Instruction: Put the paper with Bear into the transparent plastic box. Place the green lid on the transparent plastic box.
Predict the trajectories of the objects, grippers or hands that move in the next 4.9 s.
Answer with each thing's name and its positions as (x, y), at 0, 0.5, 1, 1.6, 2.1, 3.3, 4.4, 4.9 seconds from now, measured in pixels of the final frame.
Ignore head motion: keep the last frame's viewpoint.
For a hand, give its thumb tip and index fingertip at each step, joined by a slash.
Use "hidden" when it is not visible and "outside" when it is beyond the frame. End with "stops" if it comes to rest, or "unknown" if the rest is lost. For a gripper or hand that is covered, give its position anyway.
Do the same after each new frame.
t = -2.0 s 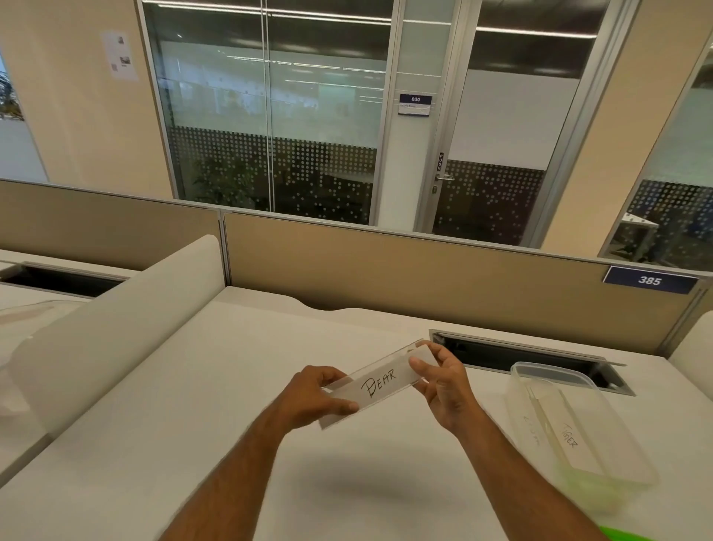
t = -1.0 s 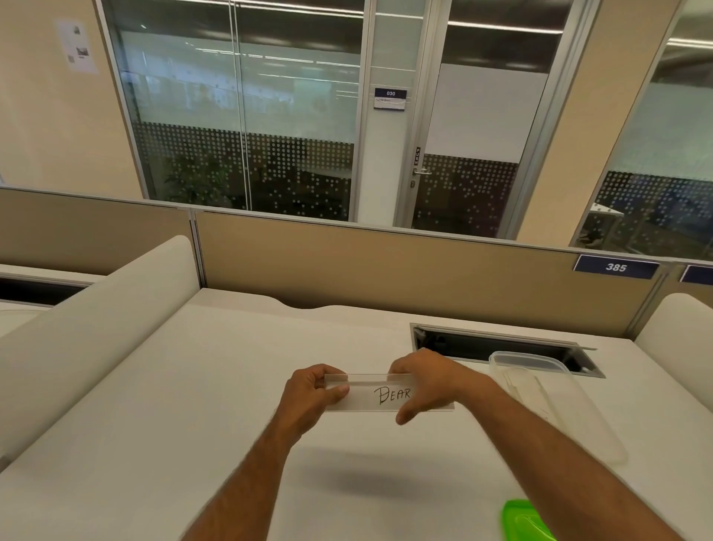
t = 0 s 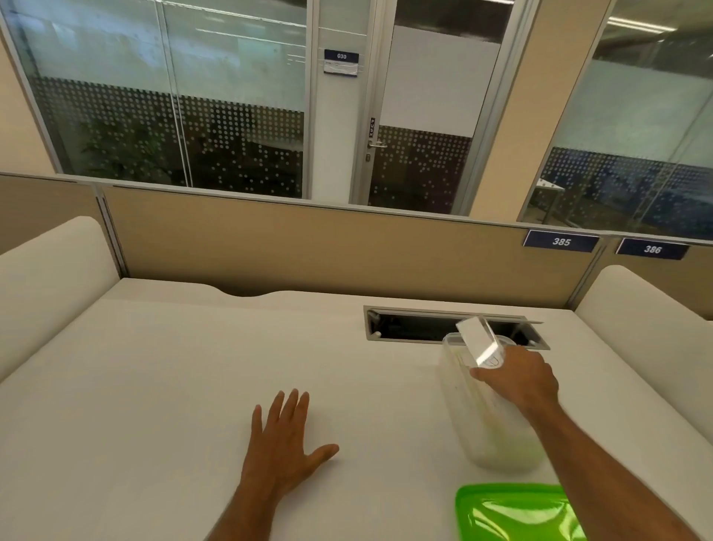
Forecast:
paper name card labeled Bear: (491, 357) (502, 389) stops
green plastic lid: (520, 518) (520, 518) (520, 518) (520, 518) (520, 518) outside (494, 415) (469, 391)
left hand: (336, 442)/(302, 393) (340, 449)/(311, 414) (340, 446)/(311, 409) (345, 445)/(313, 406) (388, 462)/(350, 406) (487, 530)/(460, 505) (438, 377)/(401, 353) (440, 381)/(433, 368)
right hand: (472, 371)/(500, 355) (482, 391)/(512, 390) (482, 396)/(508, 393) (471, 358)/(489, 351) (419, 404)/(451, 359) (594, 540)/outside (542, 415)/(545, 402) (488, 442)/(487, 403)

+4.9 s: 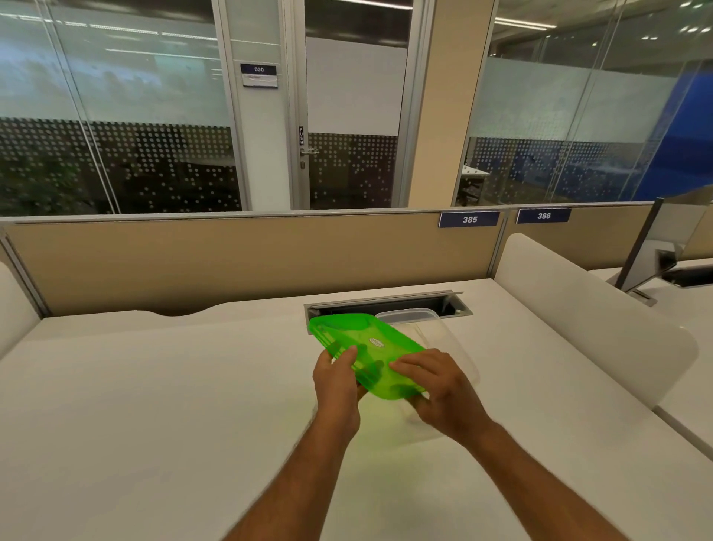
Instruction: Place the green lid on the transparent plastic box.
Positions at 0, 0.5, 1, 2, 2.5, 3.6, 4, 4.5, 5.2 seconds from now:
green plastic lid: (373, 352) (397, 352) (408, 334) (421, 348) (429, 358) (423, 361) (424, 364) (424, 367) (425, 373)
left hand: (355, 351)/(351, 342) (363, 350)/(366, 341) (381, 335)/(382, 333) (375, 325)/(385, 324) (386, 325)/(385, 338) (385, 329)/(376, 335) (383, 327)/(377, 334) (381, 314)/(374, 325) (379, 318)/(372, 330)
right hand: (396, 393)/(394, 361) (426, 330)/(433, 326) (432, 328)/(428, 325) (455, 311)/(445, 319) (442, 318)/(447, 326) (434, 327)/(440, 338) (434, 328)/(443, 336) (431, 313)/(431, 313) (429, 305)/(434, 317)

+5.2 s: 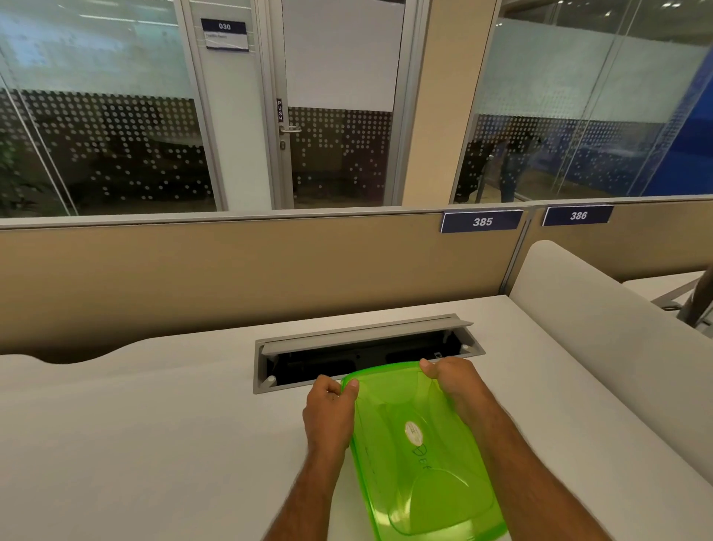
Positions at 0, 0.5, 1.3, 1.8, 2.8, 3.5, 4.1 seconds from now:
left hand: (351, 381)/(341, 399) (349, 380)/(343, 396) (376, 431)/(359, 459) outside (370, 420)/(344, 455) (355, 368)/(345, 394) (348, 366)/(330, 390)
right hand: (426, 354)/(434, 368) (428, 349)/(443, 365) (442, 407)/(474, 440) (489, 513)/(515, 539) (452, 381)/(458, 402) (416, 358)/(432, 371) (424, 350)/(437, 365)

